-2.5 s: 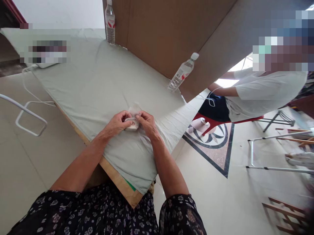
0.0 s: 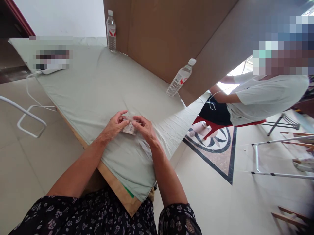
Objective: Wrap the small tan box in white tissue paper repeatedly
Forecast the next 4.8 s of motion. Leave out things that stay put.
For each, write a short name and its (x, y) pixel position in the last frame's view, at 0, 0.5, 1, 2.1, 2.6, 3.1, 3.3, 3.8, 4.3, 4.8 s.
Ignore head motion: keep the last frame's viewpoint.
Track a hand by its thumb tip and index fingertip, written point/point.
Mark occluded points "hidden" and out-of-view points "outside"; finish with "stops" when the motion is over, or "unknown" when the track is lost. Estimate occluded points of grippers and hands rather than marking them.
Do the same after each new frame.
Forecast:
left hand: (131, 121)/(128, 111) (129, 122)/(127, 110) (130, 123)/(128, 110) (126, 118)/(125, 114) (124, 119)/(124, 113) (126, 124)/(123, 109) (127, 123)/(123, 108) (128, 121)/(125, 108) stops
right hand: (131, 122)/(130, 119) (129, 125)/(132, 116) (133, 119)/(133, 116) (125, 131)/(126, 125) (125, 129)/(129, 118) (127, 125)/(133, 114) (131, 117)/(132, 111) (131, 118)/(128, 114) (129, 135)/(126, 129) (127, 132)/(129, 118)

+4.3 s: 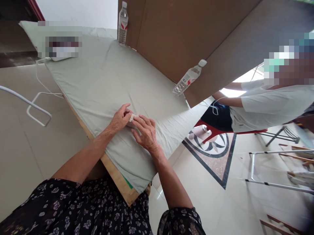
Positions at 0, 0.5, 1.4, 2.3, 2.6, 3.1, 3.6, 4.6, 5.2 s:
white tissue paper: (131, 120) (133, 120) (132, 120) (133, 120) (134, 119) (132, 118) (131, 119) (135, 115) (136, 114)
left hand: (131, 115)/(131, 105) (131, 115)/(131, 105) (125, 110)/(127, 104) (129, 114)/(130, 104) (131, 113)/(132, 104) (127, 112)/(127, 104) (129, 115)/(129, 105) (134, 113)/(134, 109) (131, 111)/(132, 106)
right hand: (132, 129)/(130, 123) (131, 127)/(134, 113) (136, 123)/(143, 111) (130, 127)/(140, 110) (132, 124)/(138, 111) (139, 120)/(139, 113) (134, 113)/(131, 116) (149, 100)/(150, 106) (146, 112)/(145, 115)

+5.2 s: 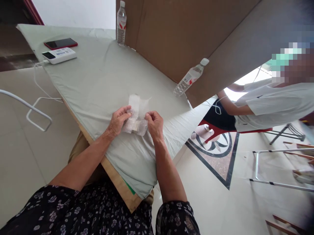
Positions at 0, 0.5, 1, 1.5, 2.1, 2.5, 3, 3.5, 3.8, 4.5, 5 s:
small tan box: (134, 125) (135, 123) (137, 122) (137, 122) (137, 122) (137, 122) (137, 122) (168, 119) stops
left hand: (132, 113)/(132, 107) (130, 116)/(129, 116) (117, 112)/(118, 113) (121, 111)/(122, 107) (124, 118)/(127, 115) (122, 152)/(125, 150) (131, 133)/(136, 113) (132, 136)/(134, 115) (133, 131)/(137, 115) (131, 134)/(131, 117) (129, 135)/(129, 117)
right hand: (147, 114)/(146, 117) (149, 115)/(149, 117) (154, 116)/(157, 113) (155, 116)/(156, 114) (155, 116)/(157, 114) (155, 116)/(156, 113) (141, 121)/(144, 111) (167, 120)/(171, 114) (143, 123)/(145, 113) (141, 125)/(144, 117) (153, 122)/(152, 119)

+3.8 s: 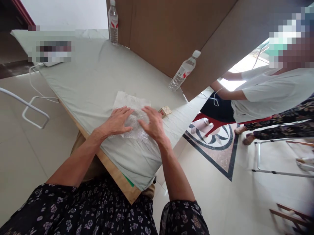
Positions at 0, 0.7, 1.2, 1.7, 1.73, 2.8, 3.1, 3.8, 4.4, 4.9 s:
small tan box: (165, 112) (165, 112) (165, 112) (162, 112) (159, 112) (132, 118) (133, 118) (133, 117) (134, 119) (123, 122)
left hand: (131, 127)/(133, 111) (128, 130)/(128, 114) (127, 131)/(126, 114) (127, 130)/(125, 111) (127, 130)/(125, 111) (117, 140)/(122, 126) (119, 135)/(124, 134) (127, 119)/(126, 122) (131, 115)/(127, 117) (130, 118)/(127, 120)
right hand: (140, 119)/(141, 109) (139, 121)/(141, 113) (150, 117)/(149, 114) (157, 112)/(164, 106) (154, 113)/(160, 106) (134, 125)/(139, 109) (134, 125)/(138, 111) (138, 126)/(142, 117) (138, 116)/(140, 119) (142, 119)/(142, 116)

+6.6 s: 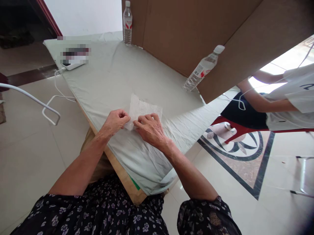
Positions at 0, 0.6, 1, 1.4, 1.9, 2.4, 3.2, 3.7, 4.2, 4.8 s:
small tan box: (132, 124) (132, 124) (132, 124) (145, 127) (146, 127) hidden hidden hidden hidden (138, 125)
white tissue paper: (143, 112) (148, 118) (149, 118) (147, 117) (147, 115) (144, 114) (143, 117) (142, 117) (144, 116) (141, 121)
left hand: (129, 118)/(127, 119) (135, 125)/(141, 126) (138, 126)/(142, 125) (139, 127)/(145, 124) (139, 127)/(146, 126) (140, 126)/(146, 111) (141, 125)/(140, 118) (141, 126)/(144, 120) (140, 124)/(136, 111) (141, 118)/(142, 120)
right hand: (138, 125)/(135, 126) (153, 127)/(153, 125) (151, 129)/(162, 120) (148, 123)/(160, 113) (151, 123)/(158, 112) (144, 122)/(147, 111) (152, 121)/(151, 108) (141, 113)/(144, 112) (143, 116)/(142, 118) (139, 124)/(140, 121)

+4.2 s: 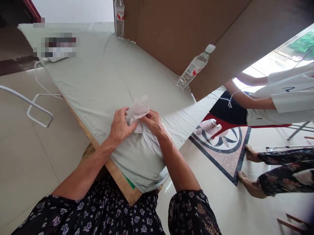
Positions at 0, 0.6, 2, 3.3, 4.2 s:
white tissue paper: (138, 113) (135, 118) (135, 115) (136, 118) (134, 118)
left hand: (134, 122)/(130, 108) (136, 115)/(136, 117) (134, 120)/(135, 117) (134, 120)/(131, 105) (133, 120)/(132, 108)
right hand: (137, 114)/(136, 116) (133, 121)/(134, 118) (135, 117)/(132, 123) (130, 130)/(134, 116) (133, 122)/(139, 110)

